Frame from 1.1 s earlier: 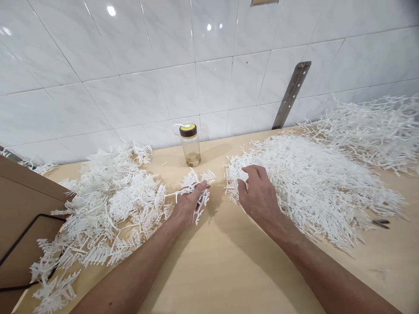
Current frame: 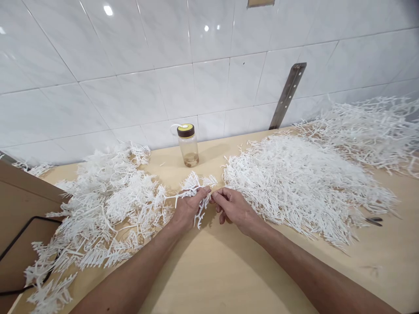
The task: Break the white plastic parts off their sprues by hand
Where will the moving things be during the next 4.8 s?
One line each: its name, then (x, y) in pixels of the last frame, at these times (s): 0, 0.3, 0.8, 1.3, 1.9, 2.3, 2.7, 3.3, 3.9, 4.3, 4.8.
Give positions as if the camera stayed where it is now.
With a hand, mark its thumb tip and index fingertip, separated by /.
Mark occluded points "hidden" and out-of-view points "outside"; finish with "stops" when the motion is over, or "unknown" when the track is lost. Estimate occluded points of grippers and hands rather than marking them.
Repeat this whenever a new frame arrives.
left hand: (210, 186)/(204, 206) (211, 187)/(202, 206) (212, 188)/(204, 208) (213, 189)/(204, 208) (213, 188)/(205, 204) (213, 189)/(207, 202) (213, 192)/(210, 202) (213, 187)/(208, 201) (214, 190)/(210, 201) (212, 190)/(209, 202) (218, 192)/(218, 200)
right hand: (212, 193)/(214, 203) (210, 195)/(215, 202) (214, 199)/(217, 204) (211, 197)/(216, 203) (211, 196)/(213, 203) (210, 194)/(214, 203) (213, 201)/(216, 205) (226, 191)/(229, 193) (212, 197)/(214, 203) (215, 198)/(216, 202) (224, 194)/(226, 195)

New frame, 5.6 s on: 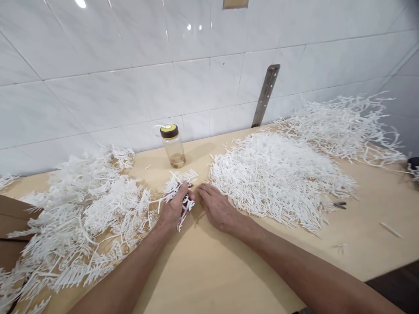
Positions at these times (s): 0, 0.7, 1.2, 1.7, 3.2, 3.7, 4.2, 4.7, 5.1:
white branched plastic sprue with parts: (179, 189) (192, 195) (193, 194) (192, 193) (194, 188) (194, 194) (198, 187) (198, 191) (198, 191)
left hand: (190, 182)/(194, 192) (204, 195)/(204, 212) (204, 194)/(204, 209) (204, 194)/(203, 205) (202, 192)/(201, 198) (209, 197)/(210, 196) (198, 189)/(195, 189) (187, 185)/(183, 183) (183, 186)/(179, 188)
right hand: (203, 200)/(193, 196) (215, 198)/(209, 198) (214, 198)/(210, 198) (205, 198)/(202, 195) (212, 178)/(210, 188) (207, 181)/(205, 192) (210, 190)/(213, 190) (207, 193)/(207, 194) (204, 192)/(204, 193)

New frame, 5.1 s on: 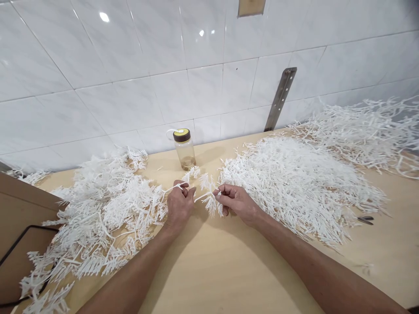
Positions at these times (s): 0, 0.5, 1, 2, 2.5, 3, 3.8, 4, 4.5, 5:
left hand: (194, 188)/(190, 190) (195, 189)/(197, 190) (195, 191)/(193, 181) (215, 198)/(210, 204) (211, 194)/(206, 199) (213, 198)/(211, 201) (210, 200)/(210, 201) (211, 198)/(209, 205) (211, 201)/(210, 210) (214, 200)/(209, 209)
right hand: (215, 196)/(215, 196) (213, 195)/(215, 198) (216, 189)/(218, 196) (214, 193)/(215, 193) (216, 193)/(217, 196) (214, 200)/(216, 206) (217, 192)/(217, 196) (216, 193)/(217, 197) (210, 197)/(214, 203) (217, 197)/(213, 202)

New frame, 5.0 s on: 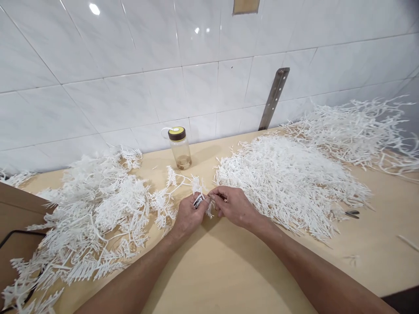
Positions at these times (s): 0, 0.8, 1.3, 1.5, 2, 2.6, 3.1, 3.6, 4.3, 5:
left hand: (210, 198)/(204, 208) (209, 196)/(206, 205) (209, 197)/(209, 204) (210, 198)/(207, 207) (207, 195)/(204, 203) (206, 194)/(205, 200) (207, 197)/(208, 204) (206, 196)/(204, 205) (203, 191)/(205, 201) (206, 196)/(204, 205)
right hand: (213, 196)/(209, 200) (230, 179)/(228, 179) (212, 195)/(211, 200) (215, 195)/(212, 200) (228, 185)/(225, 186) (215, 189)/(213, 194) (211, 196)/(209, 200) (219, 195)/(218, 198) (211, 197)/(207, 200) (211, 199)/(211, 204)

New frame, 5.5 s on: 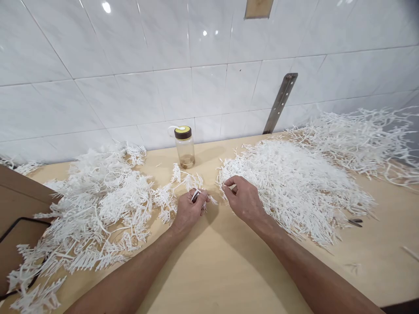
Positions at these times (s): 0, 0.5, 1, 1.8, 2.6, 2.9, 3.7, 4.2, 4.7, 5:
left hand: (208, 190)/(208, 201) (210, 192)/(208, 200) (210, 195)/(208, 202) (210, 191)/(208, 199) (207, 189)/(208, 196) (203, 186)/(209, 192) (209, 190)/(209, 201) (207, 190)/(201, 206) (208, 191)/(205, 207) (211, 193)/(205, 206)
right hand: (226, 187)/(225, 189) (215, 198)/(211, 202) (217, 199)/(216, 205) (214, 198)/(213, 205) (233, 185)/(233, 188) (222, 185)/(223, 193) (211, 198)/(213, 198) (212, 197)/(212, 205) (217, 196)/(218, 201) (217, 193)/(217, 198)

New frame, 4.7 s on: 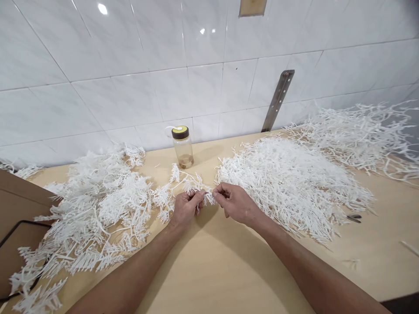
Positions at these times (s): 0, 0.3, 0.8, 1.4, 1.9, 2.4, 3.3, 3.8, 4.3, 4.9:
left hand: (206, 190)/(203, 206) (208, 192)/(203, 205) (211, 194)/(208, 200) (208, 191)/(206, 200) (211, 194)/(206, 202) (212, 195)/(207, 201) (214, 195)/(208, 202) (211, 195)/(206, 206) (210, 194)/(206, 203) (213, 198)/(207, 203)

